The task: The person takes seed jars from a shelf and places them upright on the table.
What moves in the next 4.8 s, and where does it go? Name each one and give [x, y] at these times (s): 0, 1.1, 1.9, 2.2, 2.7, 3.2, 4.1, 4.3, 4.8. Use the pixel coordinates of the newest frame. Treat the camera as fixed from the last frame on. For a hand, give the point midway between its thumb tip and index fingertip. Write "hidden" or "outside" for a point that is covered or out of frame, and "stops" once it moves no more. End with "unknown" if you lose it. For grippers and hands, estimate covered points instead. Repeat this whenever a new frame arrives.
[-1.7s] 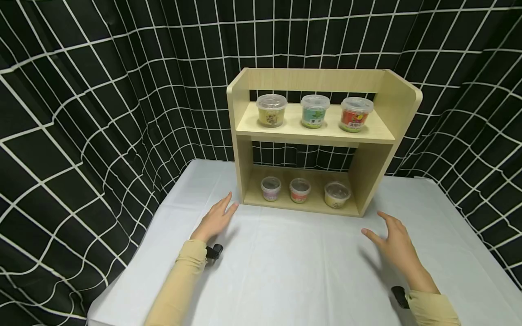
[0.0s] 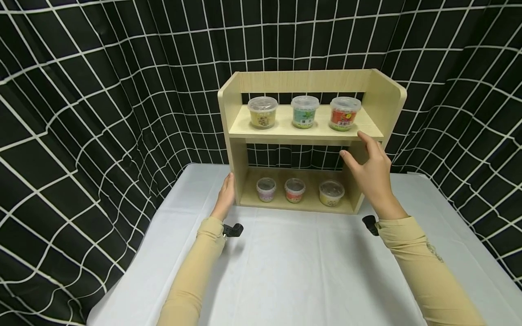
seed jar with red label: [344, 114] [344, 114] [344, 113] [345, 112] [349, 110] [346, 111] [306, 153] [302, 161] [285, 182]
right hand: [356, 142] [356, 108] [353, 108] [353, 108] [358, 104] [355, 110] [317, 153] [312, 162] [293, 184]

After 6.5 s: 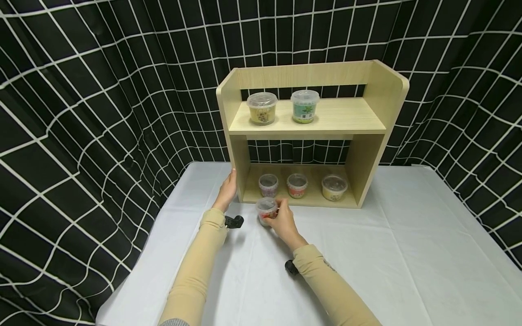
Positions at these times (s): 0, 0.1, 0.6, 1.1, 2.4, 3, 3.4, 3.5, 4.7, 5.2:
right hand: [275, 210] [274, 210] [274, 211] [274, 211] [279, 204] [287, 169] [293, 151] [298, 143] [317, 105] [317, 101]

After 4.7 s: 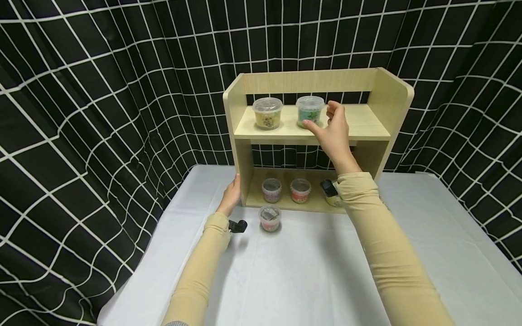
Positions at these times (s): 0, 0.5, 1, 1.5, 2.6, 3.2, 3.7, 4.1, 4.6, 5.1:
seed jar with teal label: [310, 111] [310, 111] [310, 112] [310, 112] [314, 109] [317, 108] [313, 123] [313, 137] [312, 160] [308, 178]
right hand: [322, 111] [322, 107] [320, 107] [318, 108] [321, 105] [325, 107] [322, 123] [322, 138] [321, 162] [317, 179]

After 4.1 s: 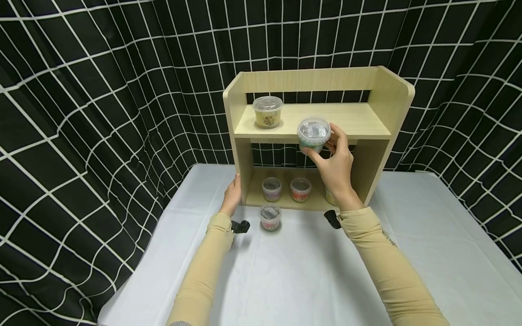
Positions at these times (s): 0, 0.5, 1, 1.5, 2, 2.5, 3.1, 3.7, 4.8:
seed jar with teal label: [313, 136] [312, 159] [308, 177] [304, 194] [302, 204] [300, 213] [299, 218] stops
right hand: [322, 137] [321, 161] [317, 178] [313, 195] [310, 206] [309, 214] [308, 219] [309, 221] [311, 208]

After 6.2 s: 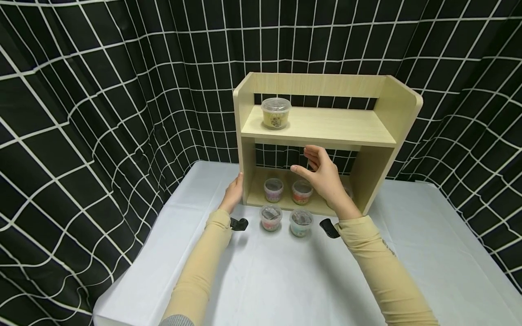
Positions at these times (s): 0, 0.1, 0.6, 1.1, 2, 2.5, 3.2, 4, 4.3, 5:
seed jar with yellow label: [276, 113] [276, 113] [276, 113] [276, 113] [276, 114] [276, 114] [276, 114] [291, 98] [300, 98] [327, 120]
right hand: [304, 157] [303, 153] [299, 134] [298, 120] [287, 110] [285, 108] [285, 110] [300, 95] [309, 94] [337, 118]

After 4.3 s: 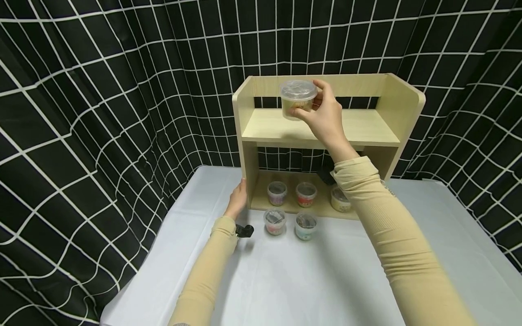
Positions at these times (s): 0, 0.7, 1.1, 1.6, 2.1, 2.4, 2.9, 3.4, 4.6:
seed jar with yellow label: [299, 100] [327, 121] [334, 139] [337, 161] [339, 173] [340, 181] [343, 188] [343, 198] [342, 217]
right hand: [307, 95] [336, 119] [346, 137] [349, 160] [352, 172] [352, 179] [355, 186] [355, 198] [352, 216]

